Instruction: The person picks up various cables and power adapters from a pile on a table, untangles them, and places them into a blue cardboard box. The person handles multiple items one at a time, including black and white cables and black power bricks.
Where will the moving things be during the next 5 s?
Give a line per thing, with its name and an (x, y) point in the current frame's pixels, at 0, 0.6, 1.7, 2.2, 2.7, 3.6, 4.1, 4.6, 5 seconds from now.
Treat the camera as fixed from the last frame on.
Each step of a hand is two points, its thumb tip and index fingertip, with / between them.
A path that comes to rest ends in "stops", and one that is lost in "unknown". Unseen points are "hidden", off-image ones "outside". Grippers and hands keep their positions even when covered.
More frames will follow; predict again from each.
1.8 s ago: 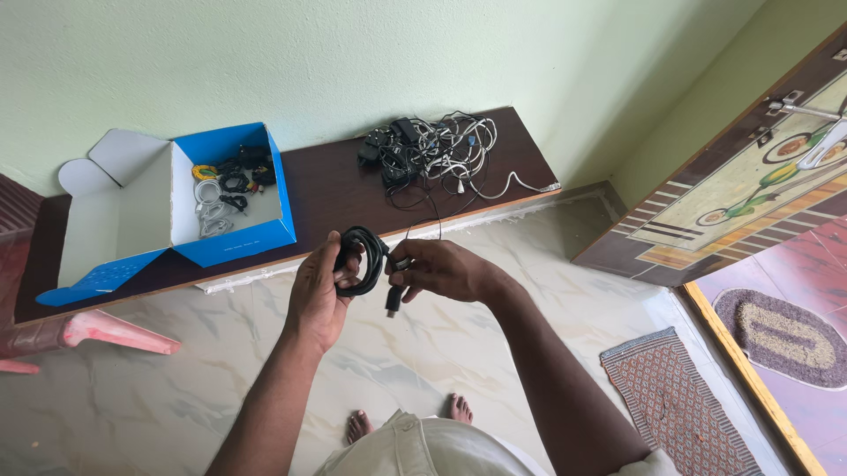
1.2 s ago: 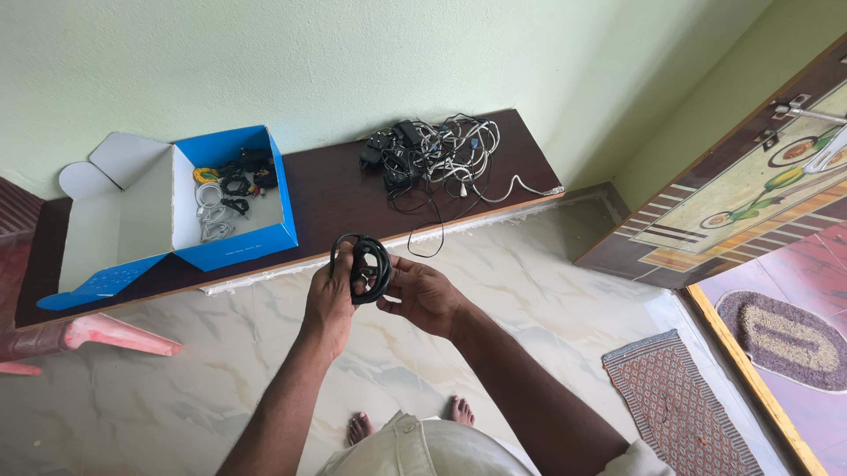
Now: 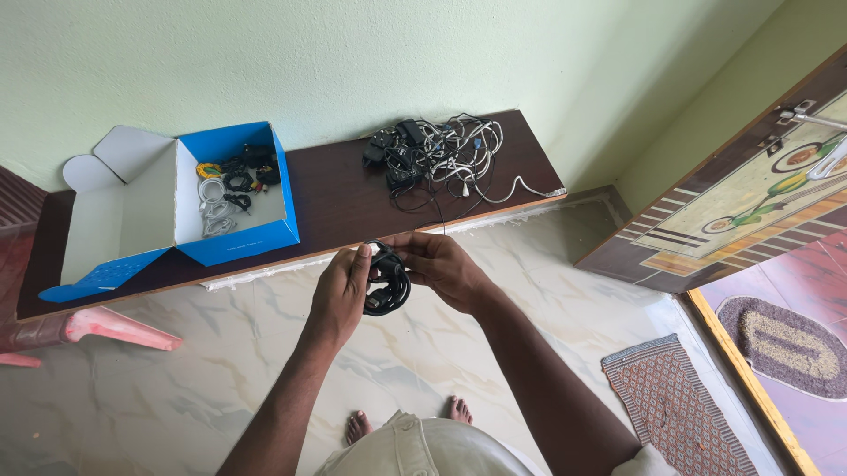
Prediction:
thick black coiled cable: (385, 282) (376, 278) (359, 277) (355, 283) (329, 266) (235, 215) (219, 174) (248, 194) (254, 196)
left hand: (365, 247)/(378, 263) (344, 238)/(367, 277) (312, 244)/(346, 278) (328, 260)/(331, 271) (298, 259)/(311, 250) (223, 224)/(231, 224) (209, 181)/(205, 186) (237, 201)/(233, 203) (252, 206)/(249, 206)
right hand: (399, 256)/(384, 245) (398, 291)/(383, 259) (398, 251)/(411, 231) (425, 236)/(404, 247) (374, 260)/(344, 236) (259, 222)/(260, 204) (236, 173)/(243, 157) (269, 195)/(270, 183) (265, 209)/(269, 190)

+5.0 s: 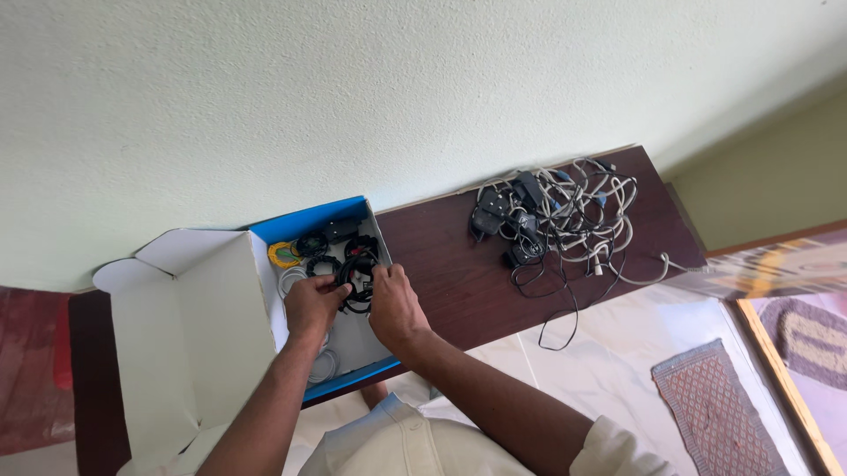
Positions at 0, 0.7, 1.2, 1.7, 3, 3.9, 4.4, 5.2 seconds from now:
thick black coiled cable: (357, 283) (364, 286) (366, 285) (359, 286) (385, 270) stops
thin black USB cable: hidden hidden hidden hidden hidden hidden (496, 234) (453, 225)
left hand: (349, 288)/(340, 283) (358, 278)/(353, 270) (356, 284)/(351, 275) (358, 290)/(352, 275) (491, 219)/(487, 221) (500, 253)/(493, 222) (484, 214)/(485, 217) (435, 209)/(441, 213)
right hand: (380, 307)/(380, 281) (374, 310)/(370, 276) (377, 309)/(375, 282) (373, 306)/(369, 280) (547, 218)/(557, 202) (529, 251)/(528, 228) (547, 232)/(541, 227) (587, 223)/(589, 208)

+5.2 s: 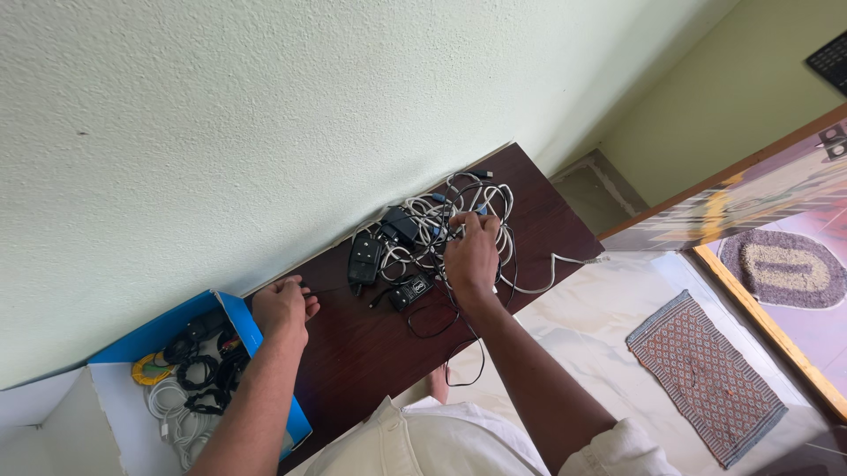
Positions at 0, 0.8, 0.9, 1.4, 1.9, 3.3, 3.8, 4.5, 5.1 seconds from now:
thin black USB cable: (318, 291) (371, 250) (365, 240) (349, 220) (185, 224) outside outside outside outside
black plug-in power adapter: (361, 271) (361, 271) (361, 271) (333, 308) stops
left hand: (289, 282)/(300, 283) (363, 282)/(346, 243) (385, 283)/(375, 235) (331, 258)/(348, 262) (84, 223)/(146, 189) outside outside outside outside
right hand: (459, 247)/(457, 230) (378, 259)/(369, 248) (359, 243)/(351, 232) (399, 217)/(399, 176) (271, 304)/(266, 300) outside outside outside outside

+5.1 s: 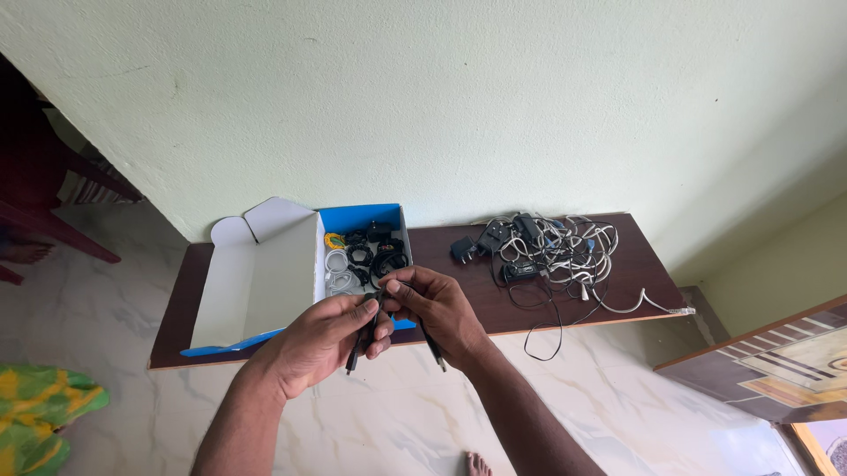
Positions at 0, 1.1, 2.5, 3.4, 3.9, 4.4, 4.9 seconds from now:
thin black USB cable: (371, 315) (421, 286) (445, 319) (402, 284) (410, 280) (412, 283) (406, 279)
left hand: (371, 298)/(383, 318) (402, 267)/(422, 258) (440, 298)/(459, 308) (385, 264)/(406, 261) (396, 266)/(416, 259) (401, 270)/(410, 279) (391, 257)/(395, 266)
right hand: (393, 284)/(382, 284) (433, 269)/(424, 268) (461, 238)/(454, 231) (438, 270)/(407, 258) (430, 266)/(411, 258) (430, 255)/(412, 256) (422, 248)/(419, 256)

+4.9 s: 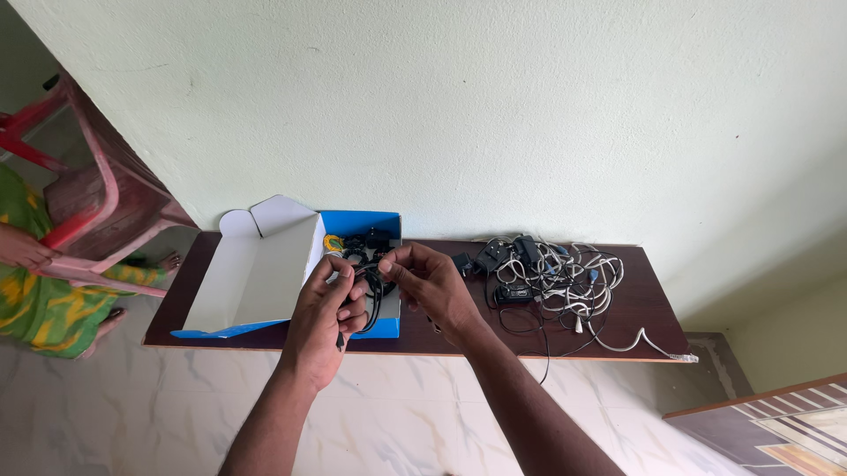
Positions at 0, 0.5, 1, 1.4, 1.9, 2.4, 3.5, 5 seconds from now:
thin black USB cable: (365, 294) (366, 297) (360, 292) (357, 303) (353, 302) (356, 314) (340, 303) (335, 316)
left hand: (351, 269)/(355, 279) (355, 267)/(368, 276) (359, 267)/(359, 272) (351, 275)/(361, 292) (345, 279)/(354, 291) (337, 283)/(348, 299) (342, 286)/(343, 300) (339, 299)/(339, 290)
right hand: (386, 264)/(386, 272) (374, 273)/(369, 265) (370, 294)/(362, 290) (377, 311)/(368, 275) (360, 311)/(359, 276) (382, 306)/(391, 304) (369, 293)/(365, 292) (349, 319)/(354, 319)

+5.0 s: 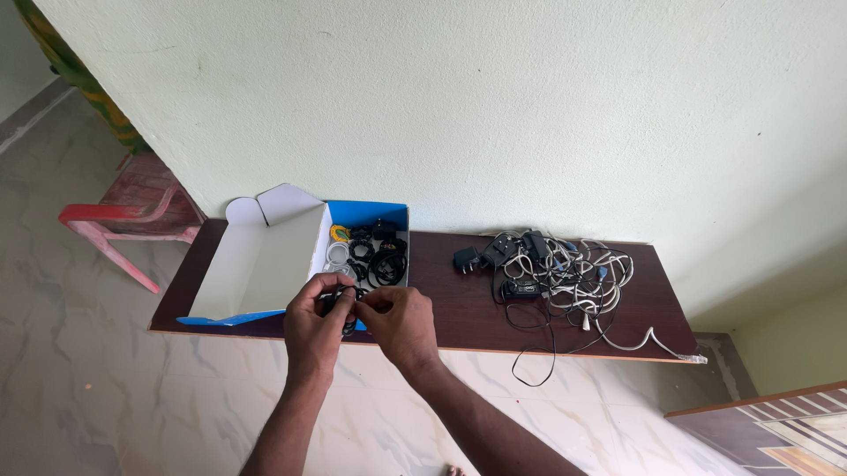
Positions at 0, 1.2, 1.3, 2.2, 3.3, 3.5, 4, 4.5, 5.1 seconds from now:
left hand: (349, 289)/(348, 280) (340, 286)/(342, 290) (340, 291)/(341, 293) (356, 302)/(348, 289) (321, 294)/(326, 294) (321, 301)/(327, 300) (337, 294)/(353, 296) (332, 294)/(339, 286) (328, 295)/(337, 285)
right hand: (358, 309)/(363, 309) (371, 298)/(359, 299) (366, 312)/(353, 311) (378, 300)/(388, 273) (345, 286)/(355, 263) (354, 286)/(357, 266) (372, 298)/(377, 274) (382, 299)/(388, 280) (365, 315)/(364, 289)

